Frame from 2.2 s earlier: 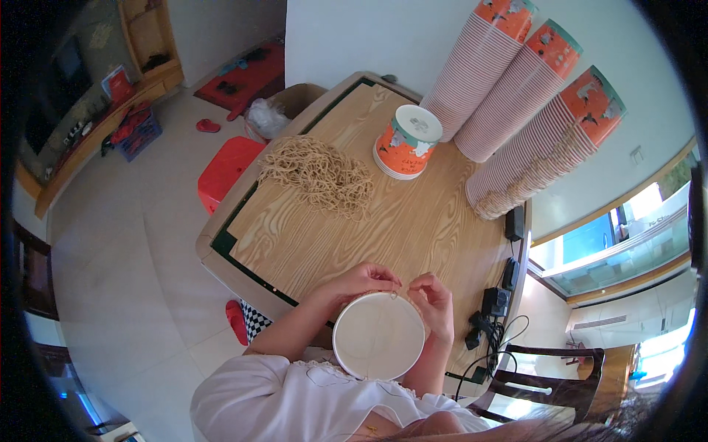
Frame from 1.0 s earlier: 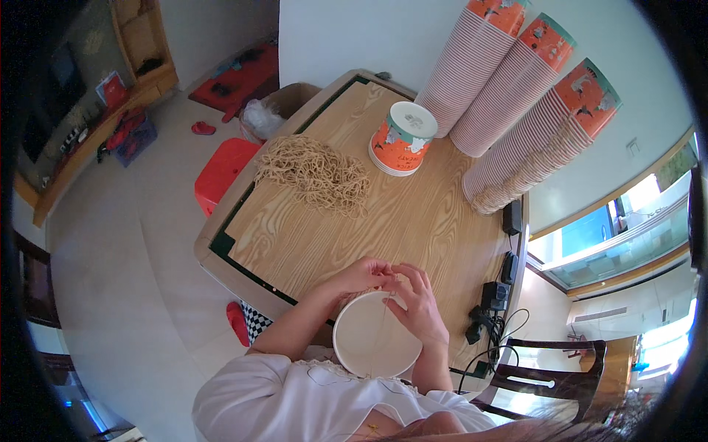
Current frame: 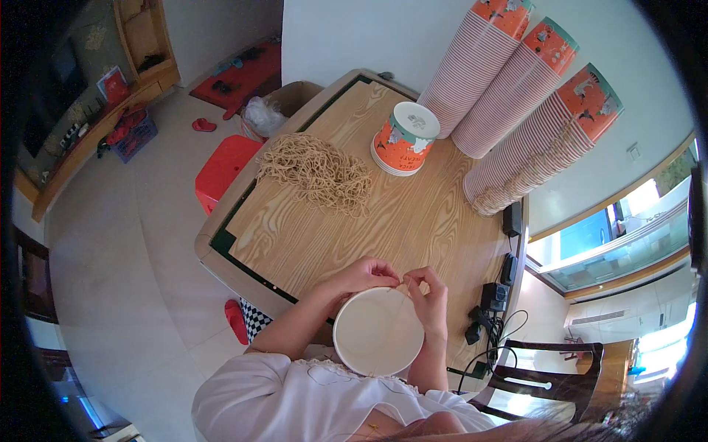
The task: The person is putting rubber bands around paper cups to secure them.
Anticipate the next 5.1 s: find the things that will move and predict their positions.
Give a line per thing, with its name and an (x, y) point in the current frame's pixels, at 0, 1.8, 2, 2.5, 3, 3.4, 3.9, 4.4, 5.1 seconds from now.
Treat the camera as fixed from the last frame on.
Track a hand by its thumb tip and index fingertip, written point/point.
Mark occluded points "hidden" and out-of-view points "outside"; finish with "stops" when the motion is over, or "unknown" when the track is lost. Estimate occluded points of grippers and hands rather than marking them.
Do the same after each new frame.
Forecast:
orange and teal paper bucket: (378, 333) (381, 335) (380, 335) (381, 335) (373, 321) (376, 284) (386, 264) (426, 227) (623, 78)
strand of tan twine: (400, 287) (408, 298) (409, 296) (412, 296) (413, 302) (383, 253) (397, 267) (433, 256) (623, 107)
left hand: (395, 285)/(398, 280) (385, 283)/(389, 287) (387, 284)/(388, 287) (385, 288)/(384, 290) (374, 282)/(371, 275) (365, 263)/(364, 257) (368, 272)/(369, 259) (409, 230)/(401, 194) (611, 78)/(604, 39)
right hand: (409, 281)/(409, 278) (417, 285)/(412, 278) (416, 282)/(411, 276) (420, 282)/(415, 277) (420, 294)/(419, 290) (416, 287)/(419, 278) (412, 275)/(410, 261) (460, 243)/(459, 229) (643, 108)/(646, 99)

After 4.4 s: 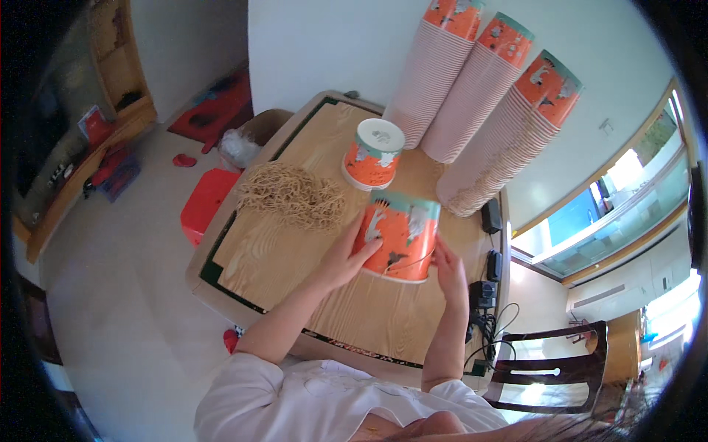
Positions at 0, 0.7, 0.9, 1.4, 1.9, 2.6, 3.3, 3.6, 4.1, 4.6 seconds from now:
orange and teal paper bucket: (397, 236) (579, 55) (563, 70) (551, 83) stops
orange and teal paper bucket: (374, 152) (374, 152) (374, 152) (374, 152) (374, 152) (374, 154) (373, 148) (374, 147) (380, 142) (382, 218)
strand of tan twine: (409, 263) (583, 85) (564, 97) (552, 107) hidden hidden hidden hidden hidden hidden
left hand: (380, 241)/(369, 208) (566, 58)/(555, 20) (555, 74)/(545, 44) (534, 94)/(528, 71) (340, 165)/(339, 162) (344, 173)/(341, 175) (343, 169)/(341, 170) (343, 168)/(342, 168) (342, 162)/(341, 160) (343, 200)/(351, 201)
right hand: (436, 247)/(434, 234) (604, 81)/(607, 70) (586, 92)/(588, 85) (575, 109)/(581, 102) (437, 174)/(434, 170) (398, 178)/(395, 181) (398, 176)/(395, 177) (398, 175)/(396, 177) (402, 169)/(401, 166) (412, 200)/(409, 195)

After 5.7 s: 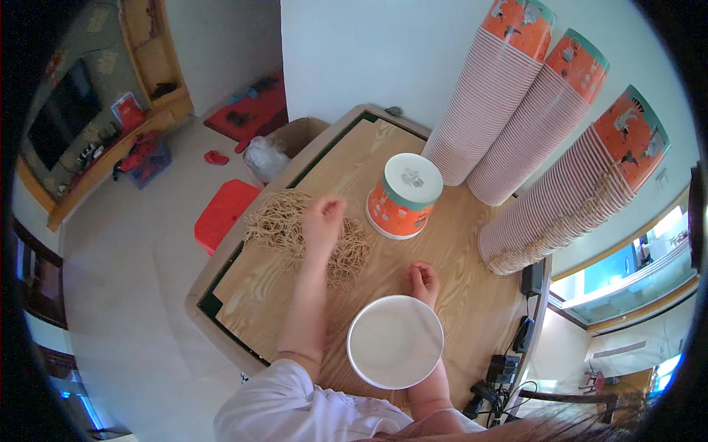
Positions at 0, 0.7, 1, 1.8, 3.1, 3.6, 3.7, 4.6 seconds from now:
orange and teal paper bucket: (395, 341) (395, 341) (395, 341) (395, 341) (382, 344) (380, 344) (380, 344) (377, 337)
strand of tan twine: (329, 217) (206, 257) (347, 354) (411, 367) (345, 350) (343, 350) (343, 350) (342, 340)
left hand: (343, 204)/(341, 205) (268, 77)/(274, 80) (373, 333)/(372, 331) (397, 382)/(415, 363) (409, 362)/(406, 360) (408, 362)/(406, 360) (408, 361)/(405, 359) (410, 348)/(406, 345)
right hand: (415, 268)/(413, 265) (431, 270)/(425, 266) (428, 324)/(432, 306) (407, 368)/(411, 362) (430, 359)/(427, 354) (424, 365)/(424, 356) stops

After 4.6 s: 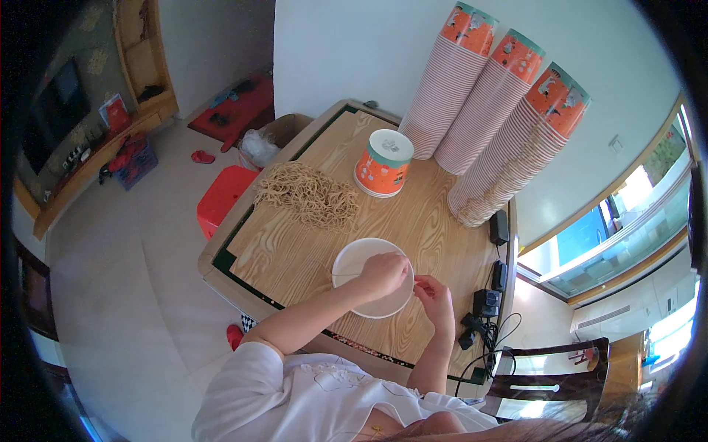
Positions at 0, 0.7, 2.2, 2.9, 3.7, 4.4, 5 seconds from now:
orange and teal paper bucket: (373, 277) (373, 277) (372, 276) (383, 337) (379, 347) (371, 343) (373, 342)
strand of tan twine: (345, 275) (345, 274) (345, 276) (393, 290) (384, 290) (367, 294) (339, 265)
left hand: (404, 272)/(400, 272) (405, 271)/(401, 272) (405, 273)/(405, 272) (385, 289)/(386, 287) (387, 296)/(384, 292) (356, 295)/(361, 293) (374, 288)/(377, 290)
right hand: (416, 288)/(415, 281) (415, 286)/(414, 279) (414, 282)/(412, 278) (403, 280)/(401, 282) (389, 283)/(386, 282) stops

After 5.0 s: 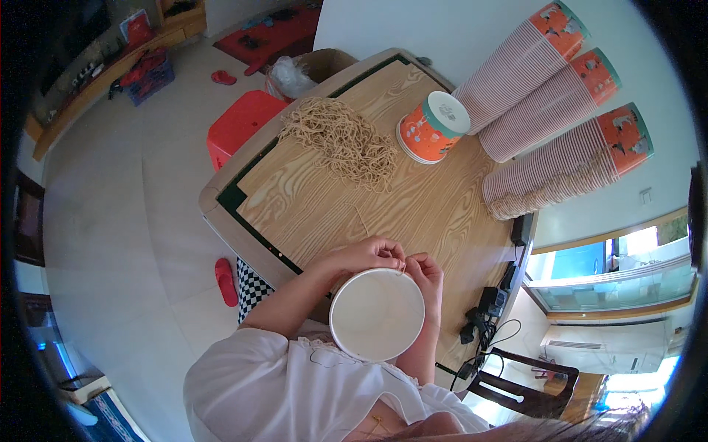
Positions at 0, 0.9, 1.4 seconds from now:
strand of tan twine: (366, 229) (407, 277) (410, 274)
right hand: (409, 261)/(407, 262) (414, 272)/(415, 273) (418, 271)/(419, 272)

